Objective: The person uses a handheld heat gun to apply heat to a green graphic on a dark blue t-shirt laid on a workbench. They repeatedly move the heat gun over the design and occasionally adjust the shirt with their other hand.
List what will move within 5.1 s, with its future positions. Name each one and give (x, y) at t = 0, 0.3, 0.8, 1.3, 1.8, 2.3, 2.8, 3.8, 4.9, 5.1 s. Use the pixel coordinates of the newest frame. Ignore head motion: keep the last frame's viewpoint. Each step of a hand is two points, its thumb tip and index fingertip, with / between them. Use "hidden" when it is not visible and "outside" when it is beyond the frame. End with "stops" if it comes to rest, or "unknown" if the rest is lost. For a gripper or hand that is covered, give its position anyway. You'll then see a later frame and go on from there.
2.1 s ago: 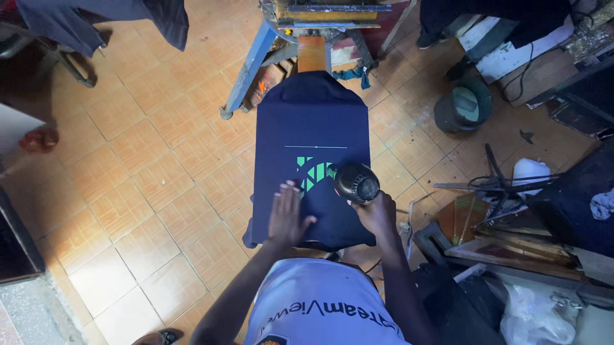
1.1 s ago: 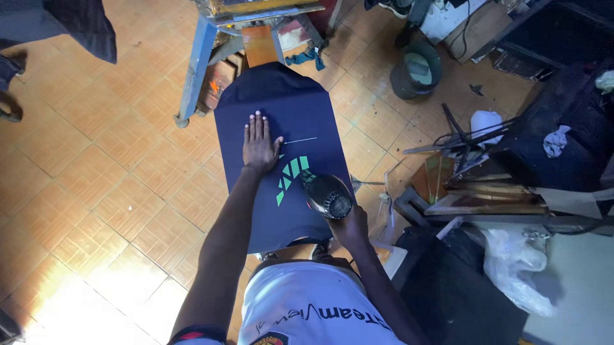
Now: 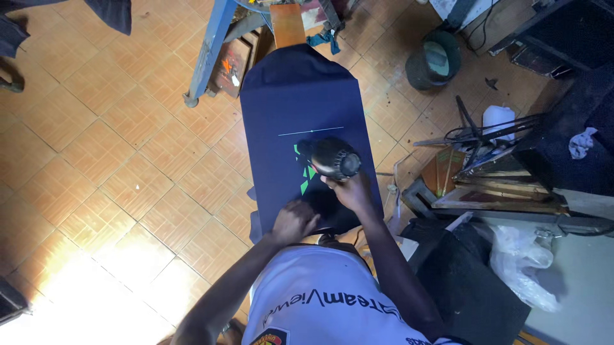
black hair dryer (heat gun): (333, 159) (326, 142) (375, 133) (301, 142) (376, 147) (327, 150) (337, 161) (346, 192) (360, 167) (313, 190)
left hand: (320, 217)/(313, 217) (311, 204)/(304, 215) (290, 181)/(283, 176) (285, 174)/(273, 160) (335, 182)/(320, 154) (283, 209)/(282, 202) (279, 180)/(270, 168) (279, 180)/(274, 167) (351, 200)/(349, 186) (340, 199)/(329, 196)
right hand: (326, 175)/(331, 175) (318, 162)/(324, 169) (358, 153)/(364, 166) (306, 163)/(316, 165) (365, 167)/(371, 178) (327, 167)/(342, 178) (336, 175)/(351, 187) (348, 210)/(355, 203) (350, 187)/(360, 199) (329, 211)/(329, 199)

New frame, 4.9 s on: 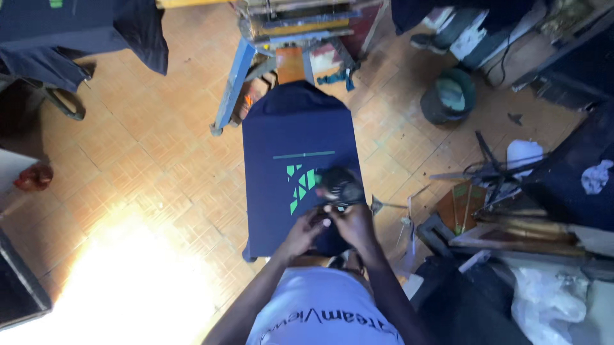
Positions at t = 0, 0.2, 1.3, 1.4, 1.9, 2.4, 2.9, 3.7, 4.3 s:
black hair dryer (heat gun): (338, 188) (290, 206) (299, 183) (292, 186) (293, 186) (290, 205) (311, 200) (327, 217) (340, 202)
left hand: (327, 219)/(329, 207) (316, 217)/(310, 215) (309, 207)/(312, 207) (300, 211)/(306, 204) (304, 211)/(311, 209) (301, 230)/(305, 222) (316, 220)/(317, 204) (284, 226)/(272, 211) (320, 235)/(307, 207)
right hand: (327, 207)/(336, 219) (300, 226)/(303, 215) (312, 198)/(332, 168) (311, 197)/(333, 168) (311, 197)/(334, 168) (312, 202)/(338, 174) (315, 225)/(314, 208) (322, 239)/(323, 235) (331, 221)/(331, 220)

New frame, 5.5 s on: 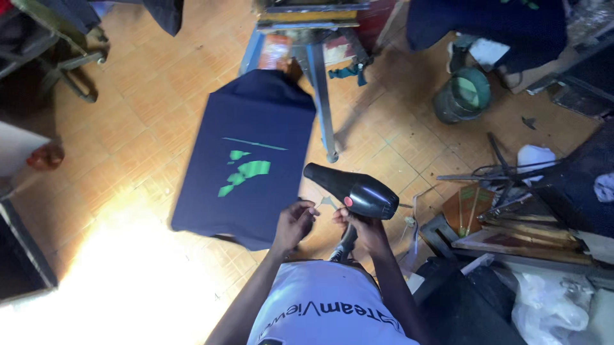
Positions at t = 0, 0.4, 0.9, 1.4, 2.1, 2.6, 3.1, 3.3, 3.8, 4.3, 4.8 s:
black hair dryer (heat gun): (357, 193) (356, 199) (390, 207) (394, 187) (292, 195) (296, 195) (320, 176) (326, 172) (338, 164) (304, 158) (287, 151)
navy t-shirt with green print on platen: (248, 161) (187, 131) (196, 64) (172, 14) outside stops
navy t-shirt with green print on platen: (489, 24) (494, 62) (449, 123) (347, 155) (301, 156) stops
left hand: (312, 209)/(315, 204) (324, 189)/(333, 190) (358, 210)/(359, 201) (339, 224)/(333, 207) (256, 211)/(258, 200) (254, 194)/(251, 179) (260, 195)/(255, 181) (261, 194)/(255, 181) (258, 192)/(253, 180) (258, 194)/(255, 182) (263, 195)/(261, 185)
right hand: (339, 209)/(337, 211) (337, 221)/(341, 219) (371, 228)/(377, 227) (384, 208)/(390, 205) (302, 206)/(313, 214) (301, 205)/(316, 217) (317, 196)/(332, 196) (328, 186)/(338, 194) (338, 185)/(347, 192) (305, 179)/(315, 189) (287, 172)/(297, 174)

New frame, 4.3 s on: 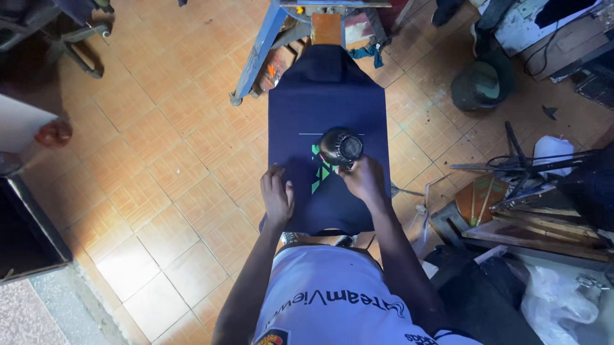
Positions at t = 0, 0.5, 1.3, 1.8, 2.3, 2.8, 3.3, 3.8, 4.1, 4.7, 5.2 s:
black hair dryer (heat gun): (340, 148) (322, 140) (398, 133) (327, 131) (337, 142) (360, 150) (373, 151) (342, 189) (352, 182) (374, 158) (406, 168)
navy t-shirt with green print on platen: (62, 8) (62, 8) (62, 8) (62, 8) (62, 8) (62, 8) (62, 8) (62, 8) (62, 8) (62, 8) outside
navy t-shirt with green print on platen: (327, 144) (327, 144) (327, 144) (327, 144) (327, 144) (327, 144) (327, 144) (327, 144) (327, 144) (327, 144) (291, 143)
left hand: (289, 183)/(285, 171) (294, 184)/(292, 174) (297, 183)/(295, 175) (293, 182)/(291, 175) (293, 182)/(292, 175) (292, 183)/(291, 174) (294, 183)/(292, 174) (285, 191)/(283, 180) (299, 170)/(294, 157) (316, 177)/(302, 158) (365, 220)/(365, 207)
right hand: (340, 169)/(350, 181) (321, 162)/(331, 164) (386, 155)/(396, 154) (329, 154)/(338, 152) (340, 163)/(348, 164) (359, 172)/(369, 170) (367, 173)/(380, 178) (350, 201)/(362, 207) (358, 191)/(376, 205) (368, 181)/(374, 181) (390, 187)/(397, 191)

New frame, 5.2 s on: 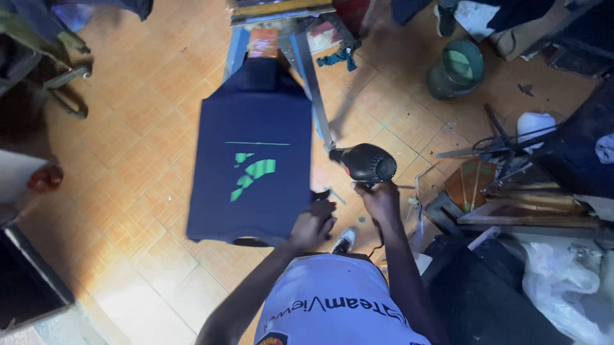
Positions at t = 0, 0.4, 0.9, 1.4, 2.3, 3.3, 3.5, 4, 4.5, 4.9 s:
black hair dryer (heat gun): (366, 164) (335, 186) (358, 191) (407, 169) (341, 160) (308, 194) (313, 179) (300, 151) (296, 153) (284, 143)
navy t-shirt with green print on platen: (254, 156) (180, 144) (124, 94) (104, 35) (46, 28) stops
navy t-shirt with green print on platen: (460, 10) (476, 34) (448, 91) (366, 140) (303, 152) stops
left hand: (337, 220)/(337, 208) (301, 184)/(313, 183) (332, 195)/(333, 187) (345, 195)/(342, 181) (275, 202)/(272, 189) (266, 200)/(262, 185) (264, 200)/(260, 185) (271, 207)/(270, 197) (271, 206)/(271, 198) (277, 206)/(278, 199)
right hand: (355, 185)/(363, 187) (325, 210)/(328, 213) (341, 213)/(344, 211) (386, 187)/(387, 193) (342, 182)/(354, 182) (315, 205)/(329, 212) (321, 195)/(333, 201) (301, 174)/(313, 173) (297, 176)/(305, 181) (285, 164)/(296, 161)

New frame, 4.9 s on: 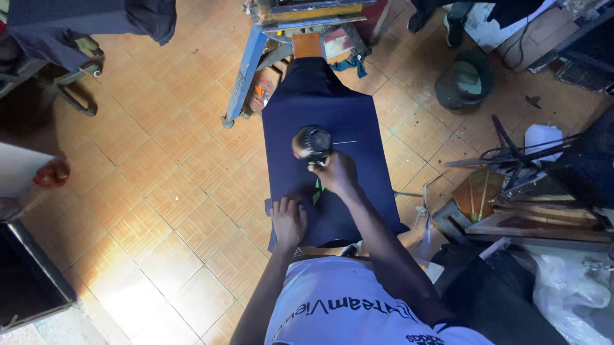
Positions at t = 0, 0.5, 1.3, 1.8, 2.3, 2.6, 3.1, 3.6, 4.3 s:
black hair dryer (heat gun): (312, 145) (384, 136) (310, 152) (335, 157) (374, 162) (367, 170) (350, 186) (384, 166) (375, 156)
left hand: (300, 208)/(301, 201) (297, 204)/(291, 190) (296, 204)/(290, 190) (297, 203)/(292, 189) (301, 190)/(295, 176) (304, 185)/(299, 172) (293, 188)/(285, 174) (337, 194)/(315, 168) (306, 219)/(306, 213)
right hand: (312, 166)/(322, 163) (373, 157)/(381, 158) (314, 172)/(325, 169) (336, 175)/(350, 180) (373, 184)/(382, 183) (365, 194)/(373, 193) (355, 199)/(373, 207) (381, 190)/(390, 191) (373, 178)/(384, 181)

